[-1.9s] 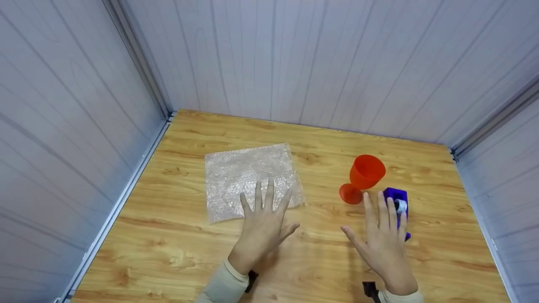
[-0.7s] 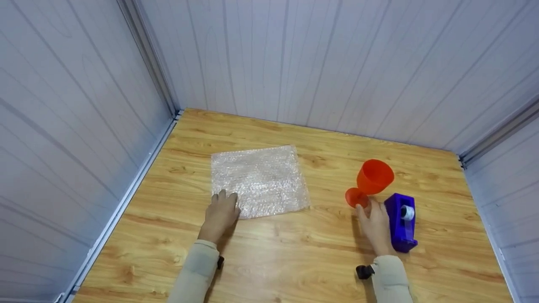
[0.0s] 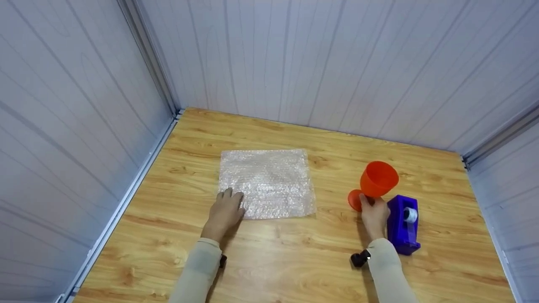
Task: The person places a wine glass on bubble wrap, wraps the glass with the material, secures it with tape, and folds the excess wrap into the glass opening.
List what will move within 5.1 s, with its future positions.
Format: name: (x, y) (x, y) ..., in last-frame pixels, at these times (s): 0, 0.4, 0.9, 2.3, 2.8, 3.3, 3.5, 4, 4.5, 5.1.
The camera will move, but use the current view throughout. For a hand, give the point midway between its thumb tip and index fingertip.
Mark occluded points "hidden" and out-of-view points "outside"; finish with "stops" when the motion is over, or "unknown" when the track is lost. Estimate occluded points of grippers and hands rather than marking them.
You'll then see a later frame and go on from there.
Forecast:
red plastic wine glass: (375, 183) (360, 174) (366, 184) (267, 174) (263, 180) (264, 180) (264, 180) (265, 179) (266, 180) (271, 180)
bubble wrap sheet: (266, 183) (265, 183) (290, 189) (298, 193) stops
left hand: (240, 200) (240, 202) (262, 207) (237, 205) (238, 194) (248, 170) (251, 170) (256, 170) (259, 170) (265, 169)
right hand: (360, 194) (346, 187) (351, 199) (263, 193) (258, 198) (259, 199) (258, 199) (262, 194) (266, 181) (274, 179)

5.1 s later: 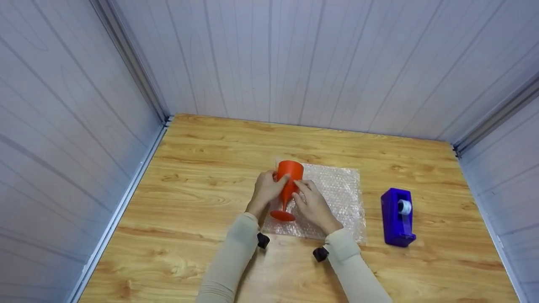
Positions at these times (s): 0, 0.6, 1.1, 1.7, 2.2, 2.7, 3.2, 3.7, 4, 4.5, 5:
red plastic wine glass: (288, 186) (294, 187) (297, 186) (300, 187) (302, 187) (305, 188) (307, 188) (309, 188) (310, 188) (312, 189) (315, 189)
left hand: (282, 174) (280, 175) (286, 173) (290, 174) (293, 174) (296, 174) (299, 174) (301, 174) (301, 175) (304, 175) (308, 176)
right hand: (291, 185) (298, 187) (301, 188) (304, 187) (304, 187) (306, 189) (308, 190) (310, 190) (311, 190) stops

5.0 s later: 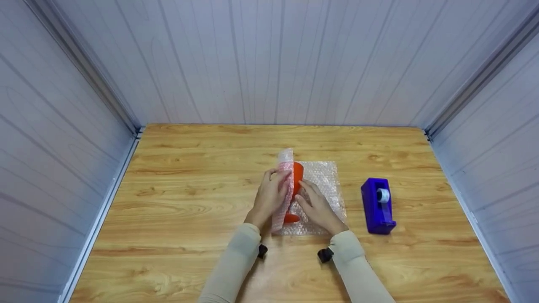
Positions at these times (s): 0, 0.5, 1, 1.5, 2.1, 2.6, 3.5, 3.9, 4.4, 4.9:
right hand: (295, 186) (293, 186) (295, 185) (297, 186) (299, 185) (300, 184) (301, 186) (301, 187) (305, 187) (307, 185)

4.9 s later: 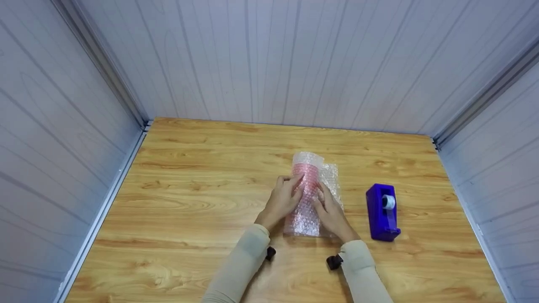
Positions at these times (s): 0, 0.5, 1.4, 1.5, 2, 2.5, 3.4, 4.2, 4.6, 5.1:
left hand: (300, 178) (300, 179) (298, 177) (296, 177) (299, 179) (301, 179) (300, 179) (309, 182) (312, 183) (316, 184)
right hand: (312, 188) (311, 188) (310, 188) (310, 188) (312, 187) (311, 189) (312, 190) (318, 192) (320, 194) (322, 194)

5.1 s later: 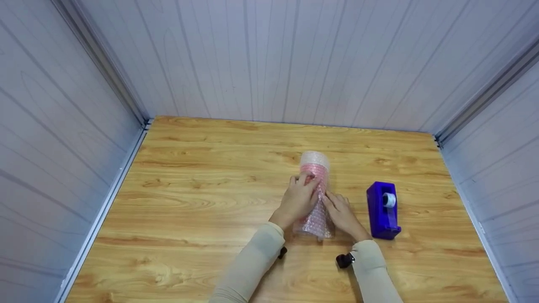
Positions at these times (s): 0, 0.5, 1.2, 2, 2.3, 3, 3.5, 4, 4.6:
red plastic wine glass: (314, 189) (314, 189) (312, 191) (306, 201) (302, 204) (304, 208) stops
bubble wrap sheet: (314, 194) (314, 195) (312, 197) (306, 208) (303, 211) stops
left hand: (316, 182) (316, 183) (308, 184) (299, 192) (293, 195) (291, 200) (305, 196) stops
right hand: (322, 192) (323, 192) (321, 190) (316, 200) (309, 204) (306, 208) (306, 208) (306, 209) (333, 208)

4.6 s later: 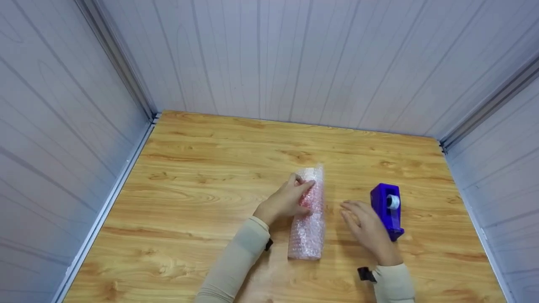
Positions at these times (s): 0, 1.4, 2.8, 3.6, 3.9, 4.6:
right hand: (338, 208) (397, 220) (401, 219) (399, 224) (402, 227) (405, 232)

